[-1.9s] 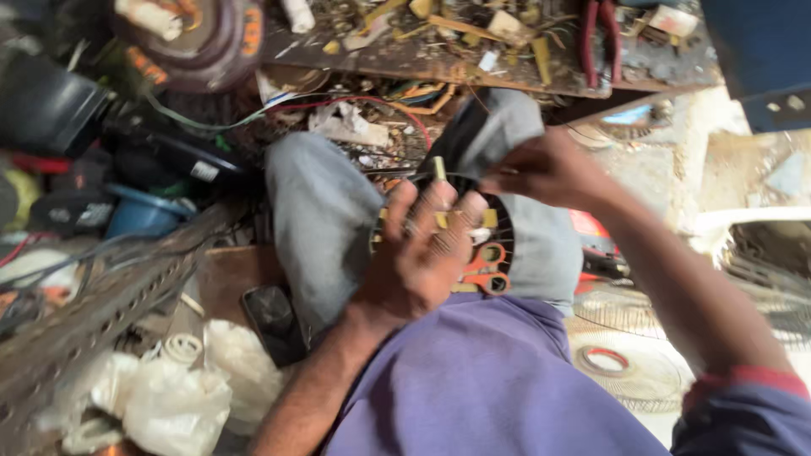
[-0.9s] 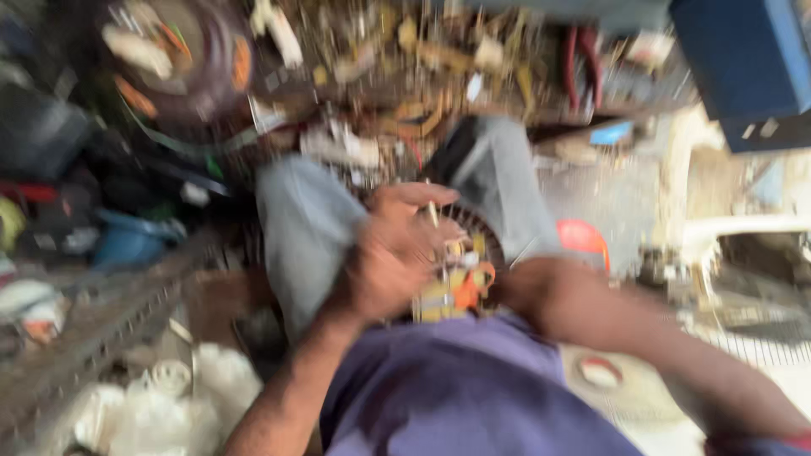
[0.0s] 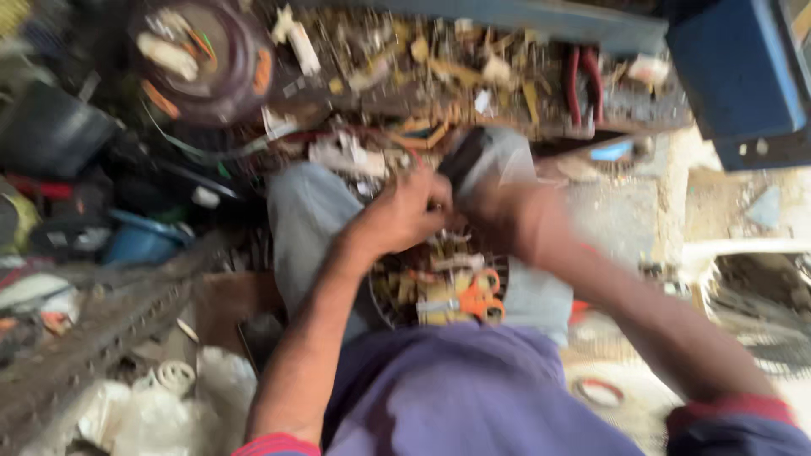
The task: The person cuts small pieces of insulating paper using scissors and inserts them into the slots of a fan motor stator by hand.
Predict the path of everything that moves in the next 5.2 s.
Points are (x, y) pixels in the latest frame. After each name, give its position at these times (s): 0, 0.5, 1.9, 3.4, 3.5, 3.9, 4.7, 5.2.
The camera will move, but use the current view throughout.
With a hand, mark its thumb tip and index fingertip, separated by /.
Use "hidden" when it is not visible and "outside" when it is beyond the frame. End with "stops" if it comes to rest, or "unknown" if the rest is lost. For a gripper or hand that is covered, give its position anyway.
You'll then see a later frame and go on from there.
fan motor stator with shaft: (437, 253) (440, 244) (446, 238) (444, 230) (450, 237) (450, 231) (451, 240) (451, 222)
left hand: (468, 205)/(441, 193) (466, 188)/(449, 178) (466, 266)/(465, 258) (453, 243)/(452, 214) (467, 259)/(471, 247) (446, 212)/(454, 201) (464, 227)/(469, 220) (466, 242)/(473, 213)
right hand: (483, 234)/(476, 218) (477, 195)/(474, 180) (485, 220)/(482, 209) (524, 255)/(511, 249) (488, 216)/(491, 206) (502, 309)/(486, 299) (480, 176)/(486, 163) (479, 193)/(477, 185)

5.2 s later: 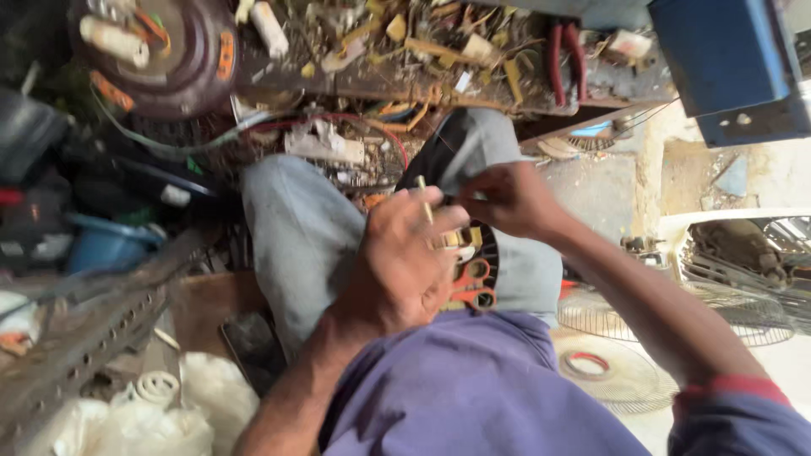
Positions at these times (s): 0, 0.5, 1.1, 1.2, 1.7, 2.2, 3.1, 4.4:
fan motor stator with shaft: (435, 239) (433, 255) (437, 246) (433, 260) (436, 247) (432, 258) (425, 258) (432, 256)
left hand: (450, 259)/(456, 229) (449, 273)/(457, 248) (456, 260)/(459, 239) (450, 240)/(447, 226) (456, 269)/(455, 257) (463, 268)/(460, 252) (436, 237)/(435, 227) (454, 278)/(452, 259)
right hand: (461, 205)/(459, 197) (497, 220)/(497, 214) (474, 205)/(474, 199) (466, 184)/(466, 177) (462, 214)/(462, 206) (494, 224)/(496, 216) (462, 278)/(453, 274) (500, 238)/(499, 227)

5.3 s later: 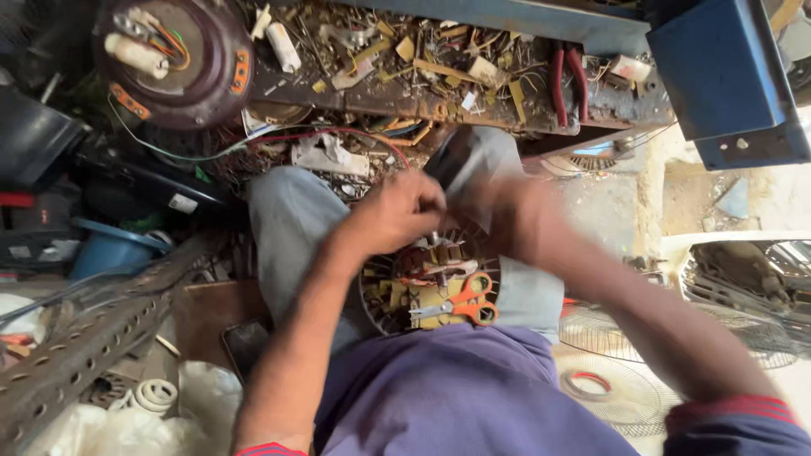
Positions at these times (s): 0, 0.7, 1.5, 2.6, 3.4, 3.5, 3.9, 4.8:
fan motor stator with shaft: (432, 260) (436, 244) (445, 239) (433, 243) stops
left hand: (451, 205)/(431, 196) (437, 241)/(437, 233) (462, 262)/(467, 255) (441, 286)/(449, 273) (432, 262)/(412, 210) (432, 259)/(418, 218) (430, 265)/(420, 251) (437, 256)/(434, 234)
right hand: (475, 230)/(462, 207) (471, 282)/(463, 276) (483, 223)/(485, 213) (525, 242)/(523, 237) (456, 267)/(453, 237) (454, 265)/(449, 239) (462, 260)/(468, 236) (459, 232)/(443, 225)

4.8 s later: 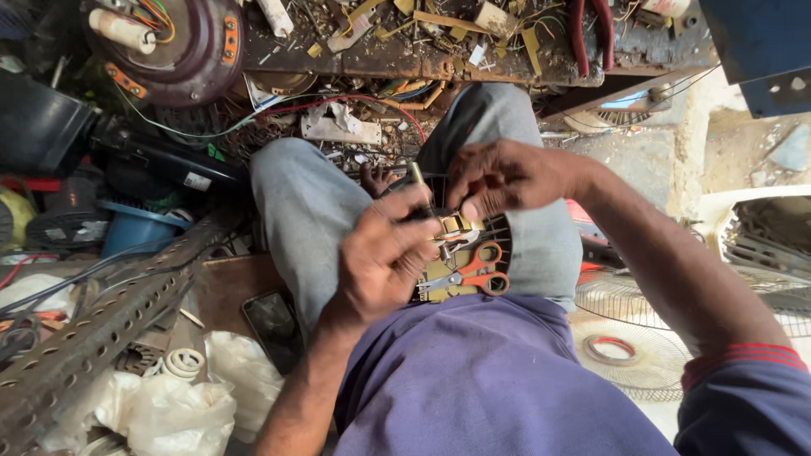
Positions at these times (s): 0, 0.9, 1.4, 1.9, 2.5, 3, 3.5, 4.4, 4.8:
fan motor stator with shaft: (437, 228) (439, 238) (438, 233) (437, 236) (436, 234) (427, 234) (429, 233) (435, 233) (431, 244)
left hand: (441, 240)/(437, 217) (430, 200)/(429, 188) (453, 252)/(453, 240) (463, 256)/(462, 223) (456, 261)/(463, 247) (450, 262)/(452, 253) (427, 219)/(432, 211) (435, 184)/(432, 187) (433, 275)/(447, 252)
right hand: (470, 214)/(455, 207) (464, 165)/(460, 155) (454, 194)/(451, 185) (503, 210)/(498, 204) (479, 209)/(475, 197) (515, 218)/(527, 214) (496, 314)/(487, 299) (467, 161)/(460, 158) (495, 261)/(485, 247)

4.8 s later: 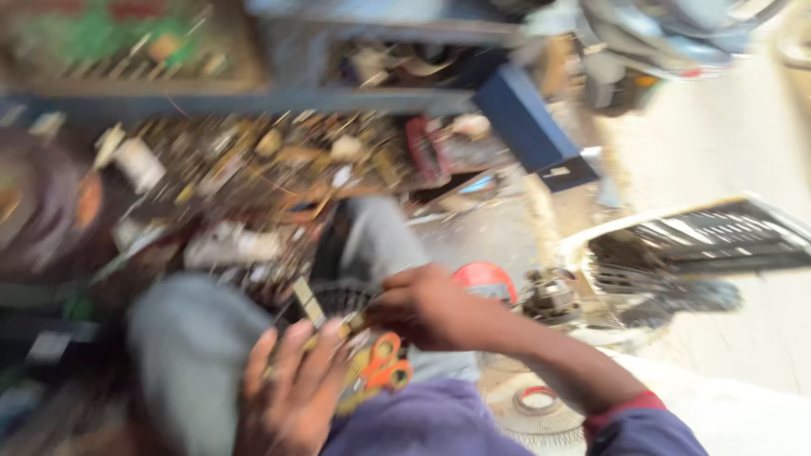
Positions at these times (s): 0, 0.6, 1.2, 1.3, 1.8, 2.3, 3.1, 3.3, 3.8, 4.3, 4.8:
left hand: (333, 371)/(340, 345) (320, 320)/(319, 311) (322, 329)/(325, 317) (300, 323)/(309, 311) (321, 323)/(323, 313) (327, 305)/(308, 298) (341, 349)/(336, 336) (306, 291)/(309, 290) (325, 334)/(322, 331) (330, 344)/(324, 332) (335, 355)/(331, 334)
right hand: (383, 339)/(371, 329) (365, 350)/(374, 340) (369, 364)/(369, 355) (385, 356)/(382, 348) (378, 371)/(373, 365) (364, 319)/(358, 314) (381, 279)/(381, 273) (335, 274)/(323, 264) (332, 278)/(322, 266) (352, 289)/(338, 283) (375, 283)/(376, 278)

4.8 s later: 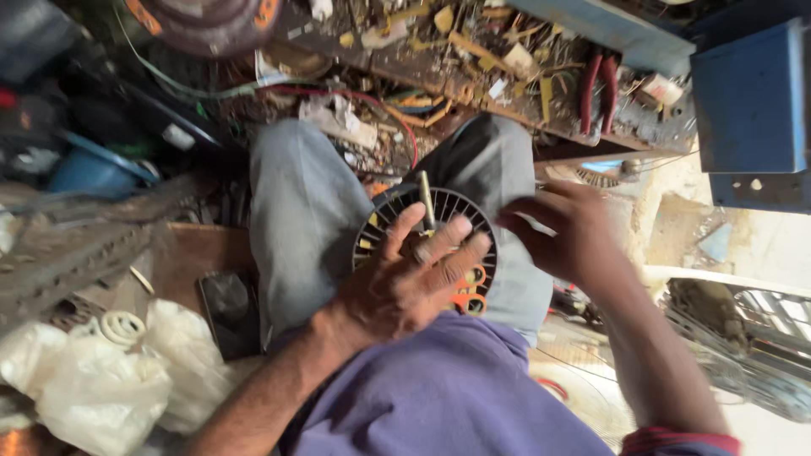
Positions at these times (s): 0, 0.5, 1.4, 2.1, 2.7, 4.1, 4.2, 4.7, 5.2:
fan motor stator with shaft: (431, 247) (426, 246) (430, 253) (438, 238) (439, 247) (455, 264) (444, 250) (425, 262) (431, 260)
left hand: (451, 273)/(460, 251) (428, 236)/(448, 234) (457, 196)/(439, 180) (438, 231)/(441, 223) (438, 245)/(440, 237) (463, 288)/(474, 275) (461, 272)/(482, 258) (440, 229)/(438, 219) (448, 199)/(444, 200)
right hand: (502, 221)/(507, 217) (482, 273)/(487, 268) (471, 189)/(480, 172) (452, 285)/(465, 275) (474, 302)/(469, 295) (448, 230)/(444, 219) (453, 219)/(450, 211) (455, 234)/(467, 219) (459, 193)/(462, 186)

